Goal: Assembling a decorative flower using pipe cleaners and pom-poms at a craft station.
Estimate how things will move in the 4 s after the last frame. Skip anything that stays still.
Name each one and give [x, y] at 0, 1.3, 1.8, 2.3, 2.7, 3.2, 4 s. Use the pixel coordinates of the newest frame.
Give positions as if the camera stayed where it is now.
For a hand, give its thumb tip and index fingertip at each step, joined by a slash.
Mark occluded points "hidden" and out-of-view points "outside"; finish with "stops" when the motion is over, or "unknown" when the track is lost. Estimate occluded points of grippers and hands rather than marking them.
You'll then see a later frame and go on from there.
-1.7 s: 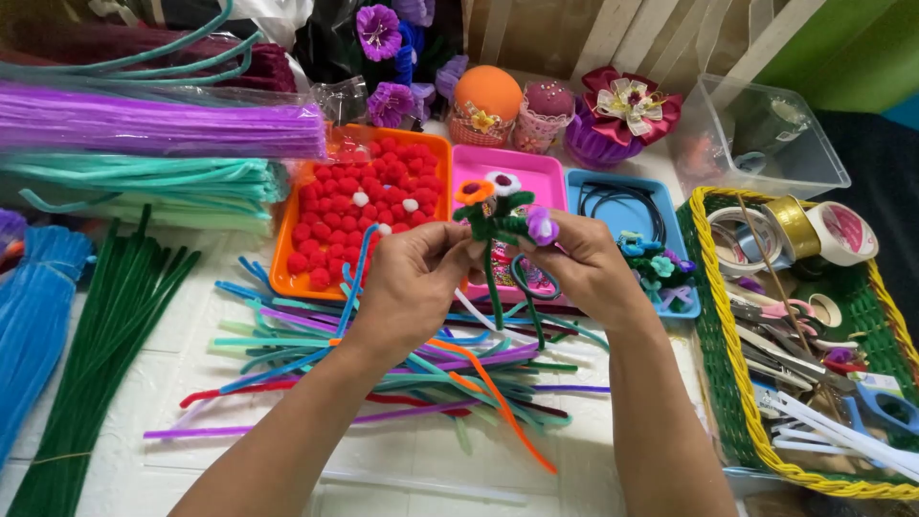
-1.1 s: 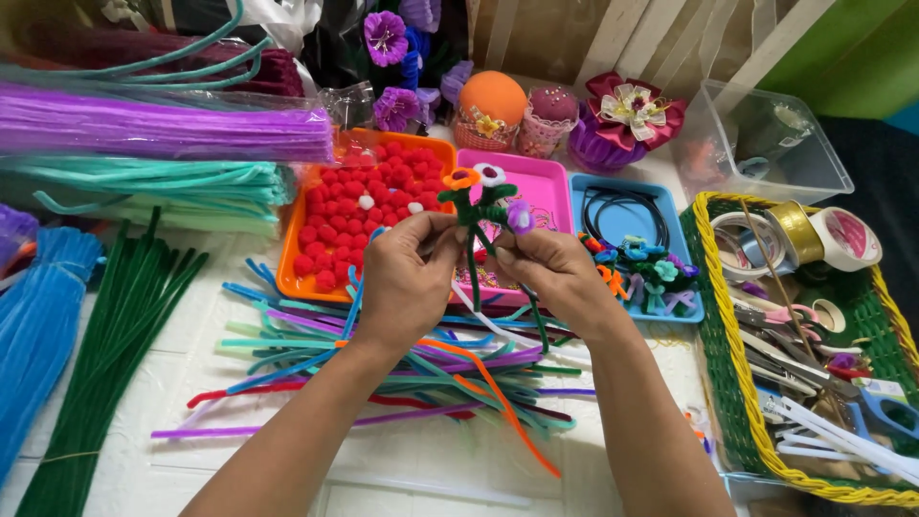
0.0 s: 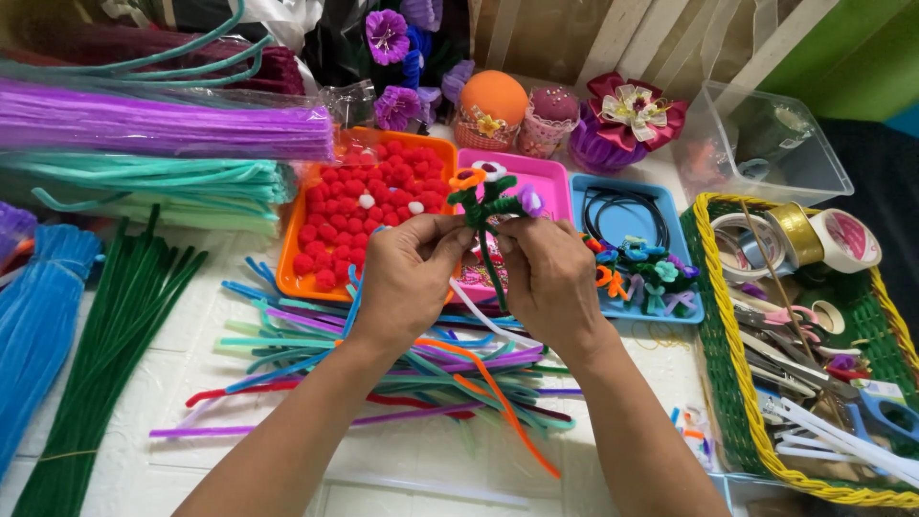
pipe-cleaner flower bouquet: [487, 208] [524, 339] [573, 323] [527, 241] [516, 224] [503, 220] [515, 216]
left hand: [473, 232]/[482, 227] [498, 326]/[513, 317] [530, 308]/[540, 315] [491, 246]/[505, 247] [486, 242]/[488, 231] [489, 251]/[495, 233] [486, 241]/[492, 225]
right hand: [507, 237]/[496, 234] [529, 303]/[534, 317] [551, 308]/[555, 321] [508, 279]/[507, 279] [501, 245]/[480, 229] [497, 243]/[483, 225] [495, 244]/[479, 245]

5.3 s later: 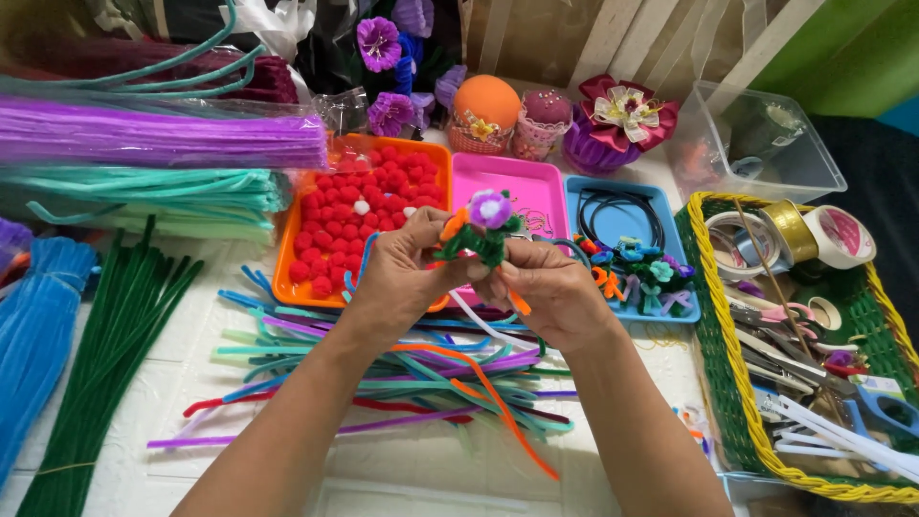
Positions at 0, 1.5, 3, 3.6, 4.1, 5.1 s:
pipe-cleaner flower bouquet: [481, 234] [469, 234] [466, 222] [478, 229] [486, 223] [450, 203]
left hand: [489, 268]/[483, 240] [477, 255]/[482, 238] [482, 256]/[485, 247] [485, 261]/[494, 242] [485, 259]/[491, 242] [463, 229]/[465, 234]
right hand: [500, 266]/[500, 293] [497, 253]/[502, 263] [502, 254]/[489, 257] [499, 259]/[488, 271] [504, 261]/[502, 281] [483, 258]/[476, 251]

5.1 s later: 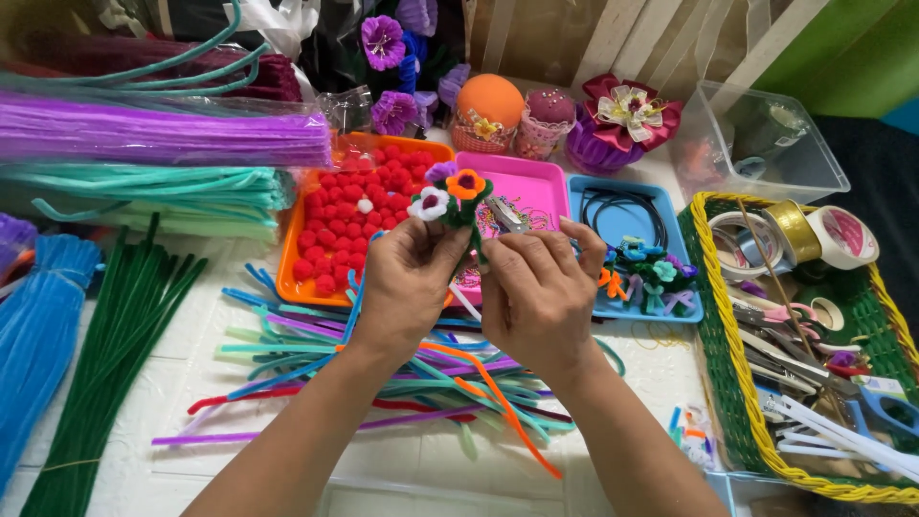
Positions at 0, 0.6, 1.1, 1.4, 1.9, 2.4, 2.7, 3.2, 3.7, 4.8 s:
pipe-cleaner flower bouquet: [455, 203] [481, 222] [501, 214] [502, 216] [508, 227] [465, 208] [472, 212] [479, 227] [468, 247] [467, 226]
left hand: [467, 229]/[470, 233] [490, 251]/[497, 234] [510, 268]/[507, 249] [495, 259]/[498, 243] [502, 273]/[507, 252] [489, 248]/[487, 225] [495, 255]/[489, 239] [495, 268]/[494, 254] [492, 271]/[485, 261] [489, 256]/[494, 239]
right hand: [488, 258]/[481, 250] [502, 261]/[492, 283] [515, 252]/[503, 270] [513, 247]/[492, 235] [526, 264]/[493, 241] [505, 259]/[490, 240] [505, 253]/[491, 246] [515, 264]/[506, 281] [508, 268]/[510, 293] [508, 259]/[480, 273]

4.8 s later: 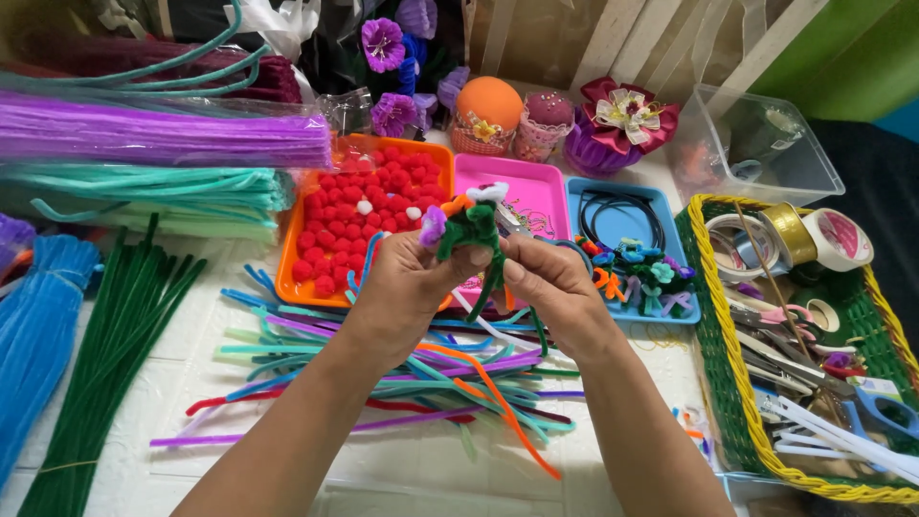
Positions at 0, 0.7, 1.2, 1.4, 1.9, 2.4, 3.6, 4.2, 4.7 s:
pipe-cleaner flower bouquet: [468, 227] [484, 238] [468, 246] [468, 240] [461, 237] [467, 225] [482, 215] [481, 211] [477, 202]
left hand: [490, 257]/[495, 240] [515, 288]/[520, 274] [497, 283]/[492, 286] [494, 285]/[485, 279] [496, 283]/[497, 264] [500, 269]/[504, 244] [507, 252]/[505, 256] [507, 265]/[502, 246] [489, 254]/[491, 236]
right hand: [509, 260]/[481, 274] [519, 269]/[501, 263] [501, 281]/[478, 290] [497, 281]/[469, 295] [501, 275]/[477, 296] [503, 267]/[474, 276] [504, 267]/[503, 288] [513, 251]/[500, 278] [507, 248]/[489, 262]

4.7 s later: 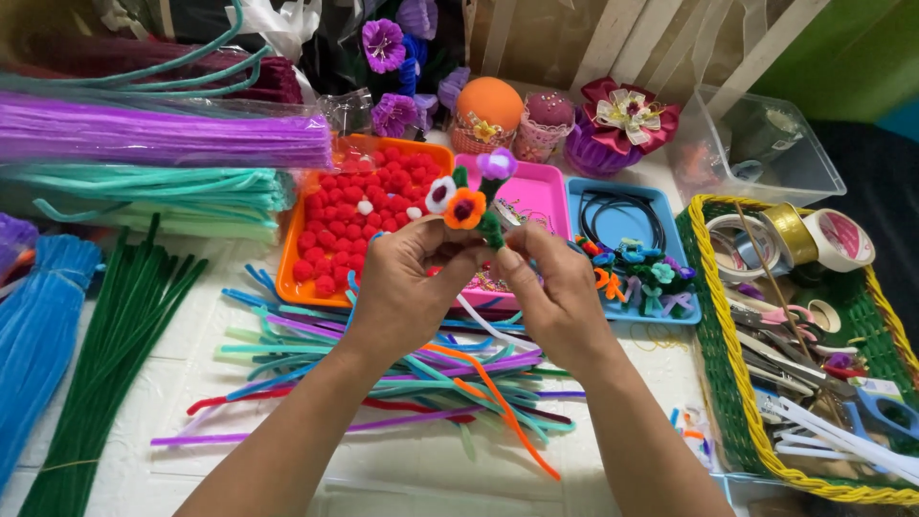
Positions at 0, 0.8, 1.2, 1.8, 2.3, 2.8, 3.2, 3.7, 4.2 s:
pipe-cleaner flower bouquet: [477, 203] [511, 222] [478, 231] [464, 223] [432, 234] [421, 275] [416, 280] [412, 272] [398, 269]
left hand: [488, 254]/[490, 236] [506, 287]/[504, 254] [500, 282]/[513, 259] [498, 261]/[495, 245] [479, 256]/[480, 248] [446, 290]/[449, 297] [436, 291]/[436, 307] [429, 295]/[431, 302] [433, 281]/[437, 296]
right hand: [507, 248]/[488, 262] [522, 263]/[494, 250] [502, 280]/[478, 276] [508, 260]/[501, 258] [479, 250]/[473, 253] [456, 301]/[445, 288] [463, 308]/[452, 297] [441, 331]/[437, 303] [462, 311]/[444, 288]

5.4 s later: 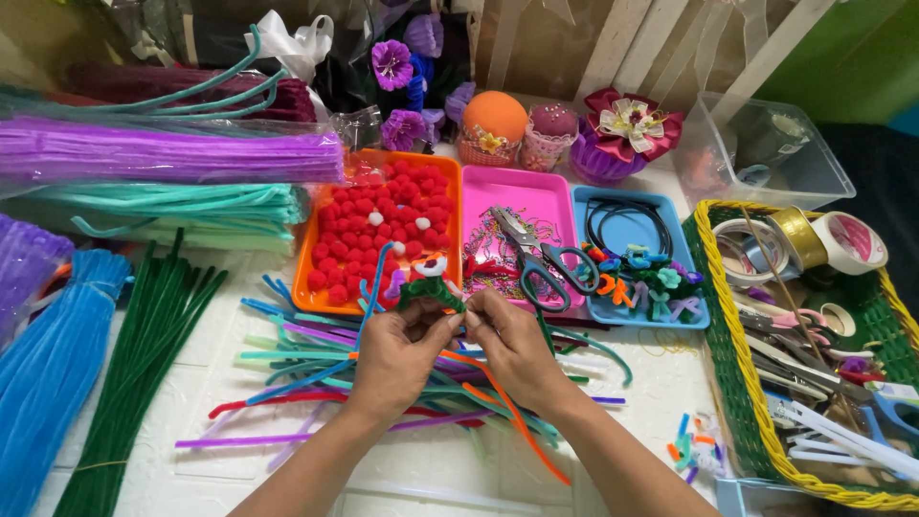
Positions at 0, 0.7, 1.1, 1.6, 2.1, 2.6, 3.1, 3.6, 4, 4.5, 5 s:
pipe-cleaner flower bouquet: [427, 289] [437, 291] [437, 287] [444, 288] [454, 282] [451, 281] [455, 278] [426, 285] [431, 292] [426, 298] [417, 290]
left hand: [461, 320]/[463, 309] [468, 319]/[474, 309] [454, 311]/[456, 305] [464, 315]/[456, 317] [470, 334]/[466, 322] [471, 333]/[471, 303] [457, 324]/[456, 299] [456, 316]/[462, 313] [461, 321]/[465, 321] [462, 322]/[463, 320] [446, 314]/[450, 330]
right hand: [473, 314]/[464, 325] [476, 319]/[466, 329] [466, 323]/[459, 342] [465, 323]/[466, 351] [473, 318]/[486, 341] [476, 312]/[471, 323] [482, 312]/[474, 328] [479, 300]/[459, 322] [474, 311]/[466, 317] [487, 307]/[480, 322] [453, 331]/[454, 336]

